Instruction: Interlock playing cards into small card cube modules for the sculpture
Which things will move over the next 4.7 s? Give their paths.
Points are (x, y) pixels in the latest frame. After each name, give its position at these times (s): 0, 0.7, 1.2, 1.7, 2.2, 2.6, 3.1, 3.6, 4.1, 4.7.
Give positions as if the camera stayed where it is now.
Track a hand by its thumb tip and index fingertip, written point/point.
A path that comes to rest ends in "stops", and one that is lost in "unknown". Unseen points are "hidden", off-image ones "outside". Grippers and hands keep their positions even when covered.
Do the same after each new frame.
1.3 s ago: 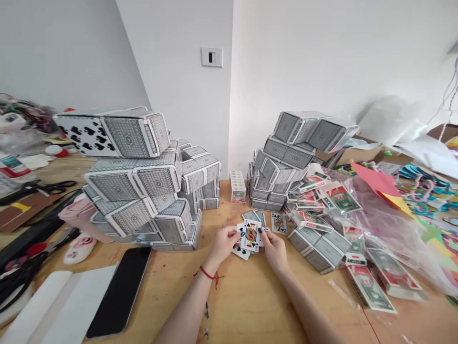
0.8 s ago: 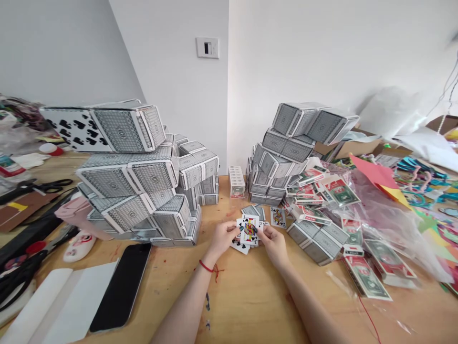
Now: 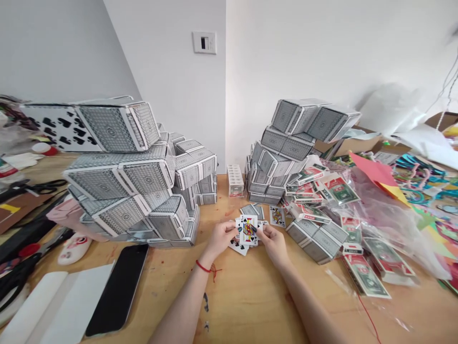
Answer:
right hand: (257, 230)/(256, 235) (257, 230)/(254, 236) (257, 232)/(256, 239) (256, 232)/(261, 242) (252, 232)/(258, 243) (250, 231)/(255, 240) (249, 231)/(248, 238) (250, 235)/(252, 246) (254, 236)/(249, 232) (253, 236)/(256, 241)

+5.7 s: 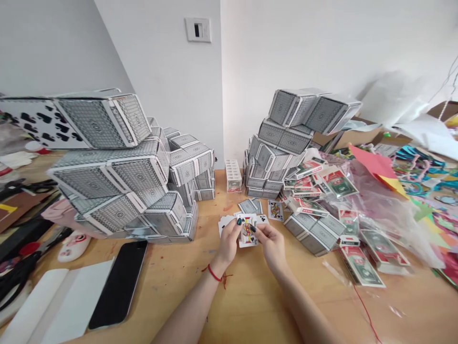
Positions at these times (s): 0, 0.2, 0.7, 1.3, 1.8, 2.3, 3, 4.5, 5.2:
pair of playing cards with a court card on top: (248, 231) (249, 230) (247, 233) (247, 236) (239, 248) (230, 245) (238, 234) (251, 236) (247, 237)
left hand: (243, 223)/(248, 227) (243, 227)/(247, 226) (241, 226)/(244, 219) (240, 227)/(242, 225) (236, 232)/(239, 237) (230, 224)/(240, 229) (250, 237)/(248, 232) unknown
right hand: (253, 229)/(253, 232) (256, 231)/(257, 223) (256, 226)/(256, 227) (255, 228)/(253, 225) (247, 233)/(245, 236) (240, 244)/(239, 249) (243, 239)/(237, 242) (258, 228)/(253, 230) (255, 232)/(251, 235)

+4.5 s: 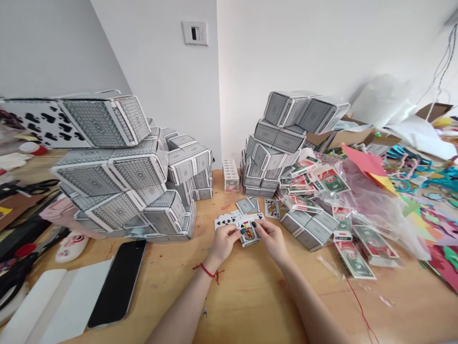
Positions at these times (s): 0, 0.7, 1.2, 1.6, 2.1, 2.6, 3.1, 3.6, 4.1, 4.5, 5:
pair of playing cards with a court card on top: (248, 233) (244, 234) (244, 232) (244, 233) (245, 234) (242, 236) (238, 240) (237, 237) (237, 236) (239, 226) (245, 233)
right hand: (254, 225)/(249, 227) (252, 229)/(248, 232) (252, 225)/(246, 222) (250, 227)/(246, 225) (250, 228)/(248, 226) (250, 230)/(248, 229) (245, 233)/(243, 242) (241, 233)/(234, 232) (238, 236)/(232, 230) (245, 229)/(241, 226) (251, 226)/(248, 240)

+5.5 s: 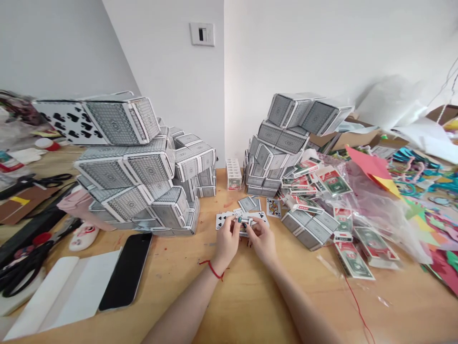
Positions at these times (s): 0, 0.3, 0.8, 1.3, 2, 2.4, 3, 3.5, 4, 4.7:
left hand: (238, 223)/(241, 223) (240, 224)/(242, 218) (237, 223)/(238, 219) (239, 225)/(243, 215) (234, 222)/(236, 220) (235, 223)/(236, 216) (250, 237)/(252, 227) (248, 236)/(247, 235) stops
right hand: (247, 225)/(248, 222) (250, 225)/(246, 219) (248, 225)/(245, 224) (252, 224)/(250, 221) (256, 221)/(249, 223) (261, 221)/(252, 217) (257, 226)/(252, 217) (259, 226)/(253, 216) (254, 225)/(249, 220) (251, 226)/(247, 222)

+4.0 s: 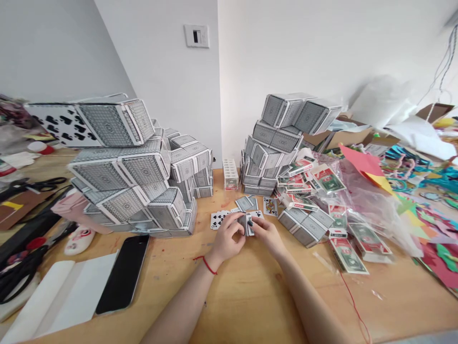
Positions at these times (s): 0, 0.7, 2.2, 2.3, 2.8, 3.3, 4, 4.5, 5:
left hand: (241, 235)/(243, 237) (242, 235)/(244, 235) (242, 229)/(245, 218) (243, 231)/(243, 215) (245, 235)/(244, 215) (242, 233)/(244, 215) (243, 232)/(246, 215) (241, 231)/(245, 215) (241, 225)/(241, 226)
right hand: (250, 224)/(246, 219) (248, 225)/(244, 221) (245, 235)/(250, 212) (247, 230)/(250, 212) (248, 232)/(247, 211) (248, 225)/(242, 225) (250, 226)/(244, 227) (247, 233)/(241, 225) (248, 226)/(246, 229)

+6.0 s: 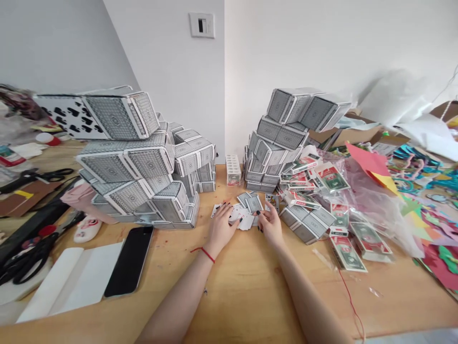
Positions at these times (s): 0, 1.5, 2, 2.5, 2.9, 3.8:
ten of spades playing card: (218, 210) (229, 229) (239, 224) (239, 222) (237, 231) (240, 227)
five of spades playing card: hidden hidden (221, 212) (227, 224) (229, 223) (230, 223)
left hand: (238, 220)/(237, 208) (214, 226)/(226, 213) (220, 224)/(227, 217) (219, 225)/(228, 226) (227, 229)/(234, 229) (232, 223)/(229, 232)
right hand: (259, 212)/(263, 201) (238, 225)/(236, 228) (251, 221)/(248, 225) (248, 223)/(245, 222) (246, 224)/(244, 229) (246, 224)/(246, 229)

